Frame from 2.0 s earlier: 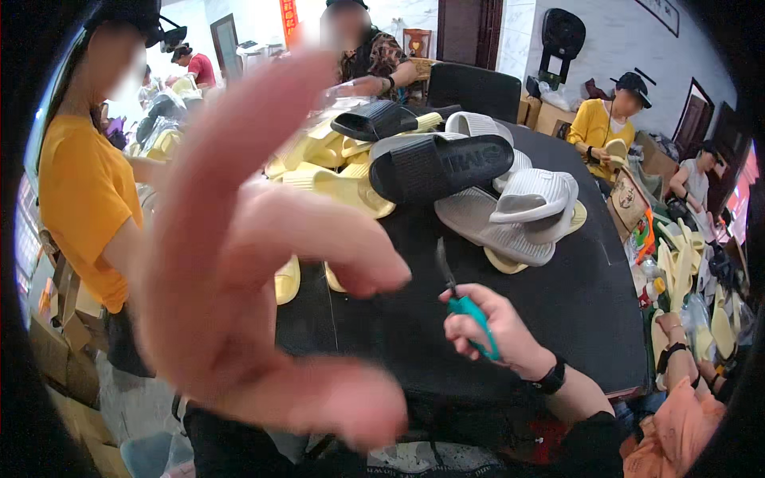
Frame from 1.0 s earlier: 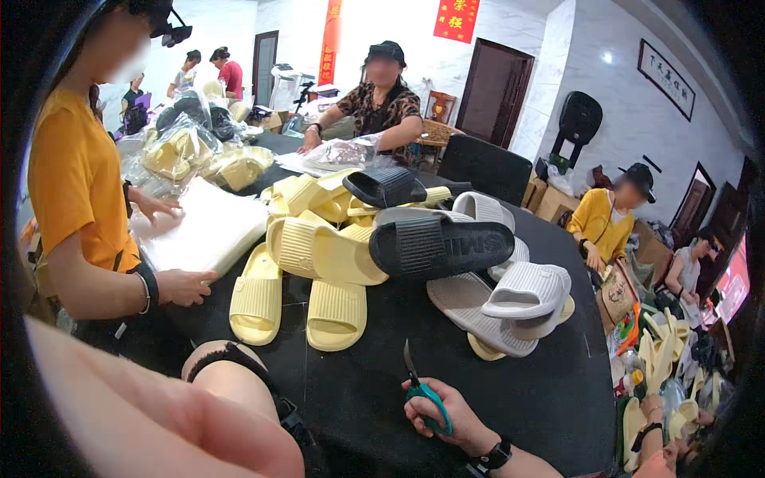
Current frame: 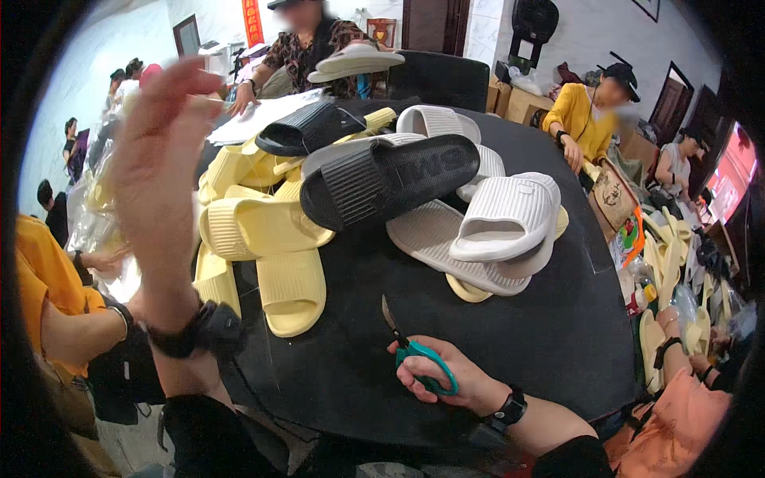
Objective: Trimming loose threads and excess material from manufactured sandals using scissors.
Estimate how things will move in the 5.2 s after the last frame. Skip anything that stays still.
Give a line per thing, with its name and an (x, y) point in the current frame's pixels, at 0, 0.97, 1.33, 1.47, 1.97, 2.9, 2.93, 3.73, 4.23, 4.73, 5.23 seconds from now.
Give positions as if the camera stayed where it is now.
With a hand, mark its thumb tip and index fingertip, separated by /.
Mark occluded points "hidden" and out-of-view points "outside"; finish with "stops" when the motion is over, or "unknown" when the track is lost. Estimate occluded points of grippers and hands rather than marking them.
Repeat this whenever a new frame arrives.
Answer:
teal-handled scissors: (414, 349) (400, 355) (408, 372) (412, 375) (402, 382) (407, 374) (407, 373) (401, 372) (429, 353) (473, 318) (523, 292)
black slide sandal with size sticker: (311, 128) (309, 80) (302, 80) (282, 106) (227, 250) (268, 246) (273, 248) (304, 303) (332, 307) (483, 279) (567, 291)
black slide sandal: (390, 180) (390, 180) (365, 223) (366, 251) (343, 286) (357, 303) (357, 303) (357, 303) (381, 311) (538, 334) (605, 333)
left hand: (193, 105)/(198, 64) (238, 122)/(245, 119) (202, 147)/(216, 141) (194, 201)/(207, 189) (217, 330)/(205, 300) (249, 321)/(255, 308) (254, 323)/(261, 312) (280, 376)/(264, 327) (306, 366)/(289, 313) (435, 336)/(437, 327) (447, 300)/(455, 288)
right hand: (406, 359)/(391, 349) (389, 371)/(373, 352) (401, 392)/(376, 366) (403, 397)/(375, 369) (399, 406)/(372, 379) (405, 398)/(378, 373) (404, 396)/(378, 371) (399, 394)/(372, 368) (429, 375)/(398, 340) (470, 338)/(439, 300) (523, 297)/(501, 267)

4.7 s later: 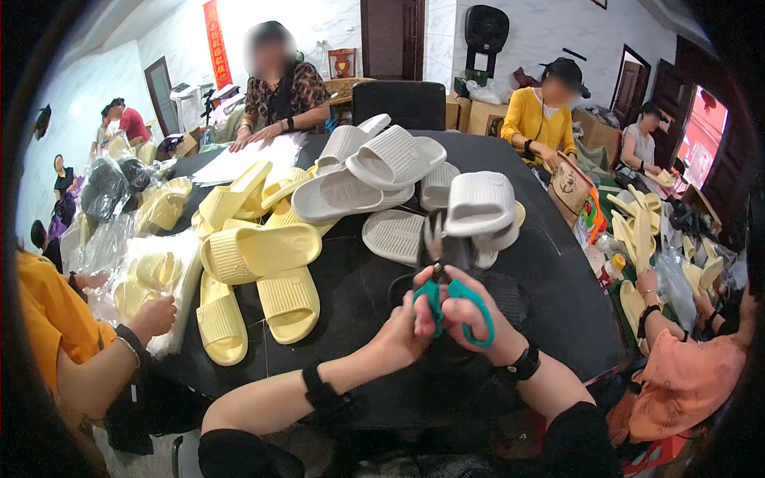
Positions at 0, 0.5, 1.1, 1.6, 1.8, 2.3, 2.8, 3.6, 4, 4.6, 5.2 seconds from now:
teal-handled scissors: (445, 290) (486, 269) (423, 300) (466, 275) (480, 267) (427, 297) (409, 286) (413, 309) (409, 275) (465, 267) (475, 277)
black slide sandal with size sticker: (452, 263) (522, 264) stops
black slide sandal: (502, 299) (554, 293) stops
light grey slide sandal: (396, 160) (396, 160) (394, 163) (403, 168) (416, 202) (426, 235) stops
light grey slide sandal: (349, 142) (349, 142) (357, 138) (369, 138) (366, 203) (365, 235) (364, 236) (348, 242) stops
light grey slide sandal: (347, 196) (347, 196) (347, 196) (346, 202) (359, 265) (362, 305) stops
left hand: (425, 324)/(426, 315) (430, 290)/(437, 281) (336, 165)/(346, 151) (363, 160)/(362, 162) (386, 175)/(387, 180) (374, 224)/(370, 223) (365, 238)/(365, 240) (260, 452)/(260, 449) (265, 415)/(265, 408) (307, 305)/(318, 312) (321, 288)/(324, 293)
right hand: (444, 304)/(418, 282) (485, 271)/(466, 253) (412, 307)/(402, 297) (459, 281)/(449, 270) (474, 276)/(459, 259) (423, 305)/(397, 295) (401, 288)/(383, 286) (401, 326)/(388, 315) (396, 291)/(382, 283) (453, 274)/(444, 252) (464, 264)/(463, 260)

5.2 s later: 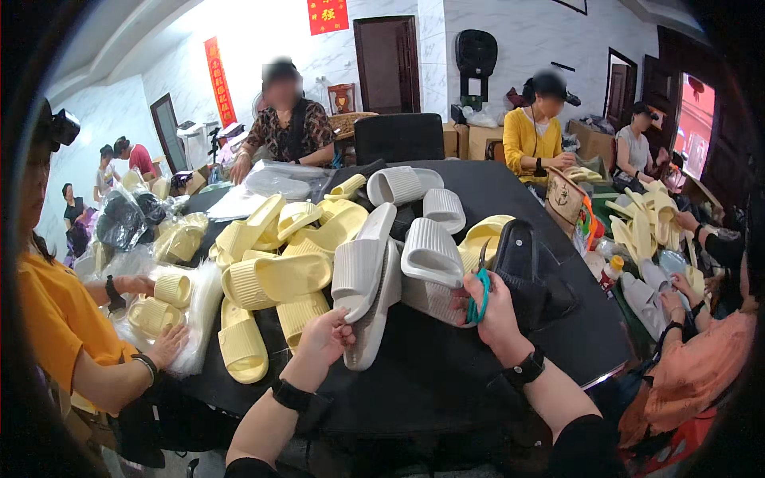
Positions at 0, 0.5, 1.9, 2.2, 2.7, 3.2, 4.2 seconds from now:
teal-handled scissors: (480, 287) (477, 284) (482, 322) (525, 262) (430, 342) (396, 338) (399, 347)
light grey slide sandal: (432, 253) (438, 253) (420, 347) (463, 238) (531, 208) stops
light grey slide sandal: (362, 263) (358, 267) (340, 291) (412, 191) (454, 216) stops
left hand: (341, 307)/(343, 312) (318, 310)/(325, 298) (298, 250)/(310, 247) (296, 235)/(309, 232) (251, 372)/(208, 190) (198, 363)/(144, 273) (177, 346)/(159, 314)
right hand: (469, 275)/(470, 274) (468, 274)/(465, 269) (473, 344)/(468, 308) (510, 261)/(503, 254) (418, 355)/(409, 332) (388, 356)/(380, 339) (392, 362)/(379, 349)

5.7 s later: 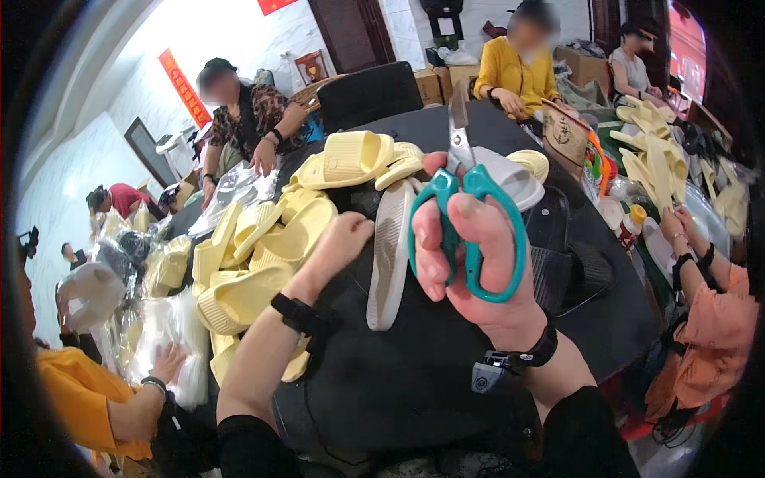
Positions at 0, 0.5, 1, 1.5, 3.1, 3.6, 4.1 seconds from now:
teal-handled scissors: (463, 194) (455, 184) (411, 214) (336, 307) (340, 299) (339, 305) (348, 303)
pale yellow slide sandal: (347, 161) (346, 159) (279, 115) (229, 185) (228, 331) (230, 322) (269, 326)
pale yellow slide sandal: (400, 165) (400, 165) (343, 167) (279, 301) (305, 373) stops
left hand: (371, 227)/(366, 226) (357, 165)/(322, 144) (279, 123)/(249, 115) (186, 213)/(207, 198) (204, 379)/(222, 376) (252, 364)/(236, 339) (282, 355)/(295, 326)
right hand: (460, 195)/(427, 167) (454, 180)/(421, 169) (401, 218)/(377, 209) (328, 327)/(304, 301) (334, 316)/(319, 291) (326, 327)/(308, 299) (337, 327)/(317, 296)

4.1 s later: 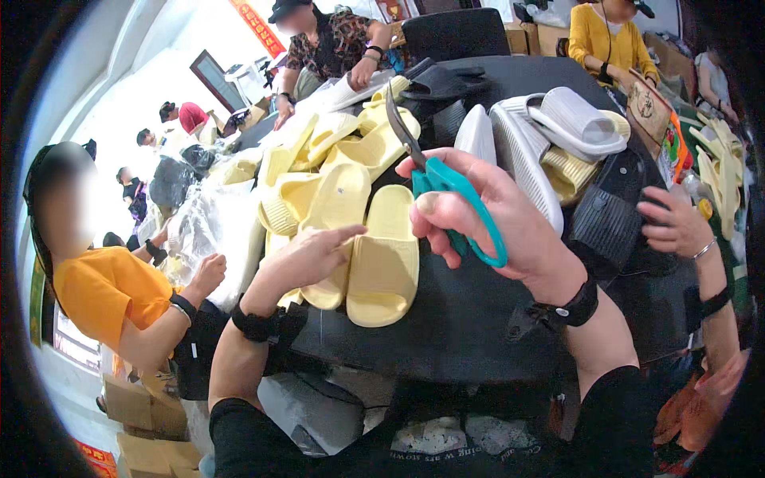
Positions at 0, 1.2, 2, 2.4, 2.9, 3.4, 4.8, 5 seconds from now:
teal-handled scissors: (438, 182) (410, 250) (410, 270) (412, 274) (415, 272) (421, 268) (424, 192) (469, 139)
pale yellow slide sandal: (331, 233) (244, 220) (282, 214) (290, 213) (294, 210) (292, 211) (341, 217) (377, 201)
pale yellow slide sandal: (384, 255) (304, 271) (326, 290) (323, 286) (326, 282) (327, 284) (355, 306) (345, 303)
left hand: (341, 255)/(361, 227) (270, 283)/(245, 246) (291, 295)/(262, 253) (291, 286)/(266, 248) (292, 283)/(265, 245) (292, 285)/(268, 247) (331, 311)/(319, 266) (327, 317)/(333, 274)
right hand: (424, 199)/(403, 175) (415, 277)/(394, 224) (419, 279)/(400, 253) (428, 284)/(404, 261) (432, 278)/(405, 254) (437, 275)/(412, 251) (410, 206)/(416, 162) (452, 155)/(456, 117)

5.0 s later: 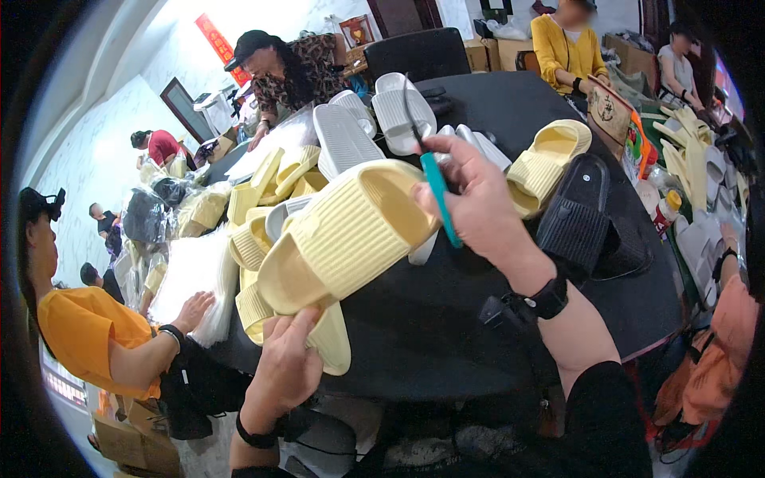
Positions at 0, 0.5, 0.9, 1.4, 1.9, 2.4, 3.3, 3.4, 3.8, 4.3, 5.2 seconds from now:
teal-handled scissors: (430, 170) (467, 157) (467, 169) (430, 213) (453, 176) (545, 128) (557, 106) (557, 106) (552, 106) (545, 106) (488, 134)
pale yellow slide sandal: (347, 235) (408, 239) (418, 252) (391, 265) (383, 231) (491, 105) (506, 104) stops
pale yellow slide sandal: (323, 335) (364, 319) (345, 316) (336, 314) (332, 289) (494, 125) hidden hidden hidden hidden hidden
light grey slide sandal: (347, 141) (347, 141) (347, 141) (347, 141) (347, 141) (347, 141) (434, 163) (446, 161) (473, 244) (481, 267) (481, 267)
light grey slide sandal: (289, 217) (289, 217) (289, 217) (289, 217) (289, 217) (289, 217) (319, 195) (320, 192) (364, 290) (385, 264) (385, 264)
white slide sandal: (354, 111) (354, 111) (354, 111) (354, 111) (354, 111) (354, 111) (354, 111) (354, 111) (354, 111) (350, 112) (351, 146)
left hand: (307, 349)/(310, 307) (319, 349)/(330, 328) (315, 356)/(287, 323) (314, 349)/(292, 321) (286, 334)/(270, 306) (312, 199)/(306, 173) (438, 136)/(432, 108) (457, 141)/(455, 111) (472, 202)/(484, 195) (374, 133)/(380, 122) (348, 115)/(342, 126)
right hand: (415, 187)/(417, 149) (460, 177)/(456, 140) (461, 188)/(454, 162) (427, 229)/(420, 199) (437, 187)/(432, 166) (538, 104)/(540, 105) (547, 86)/(531, 77) (549, 88)/(533, 76) (545, 89)/(531, 79) (539, 88)/(515, 84) (469, 132)/(454, 120)

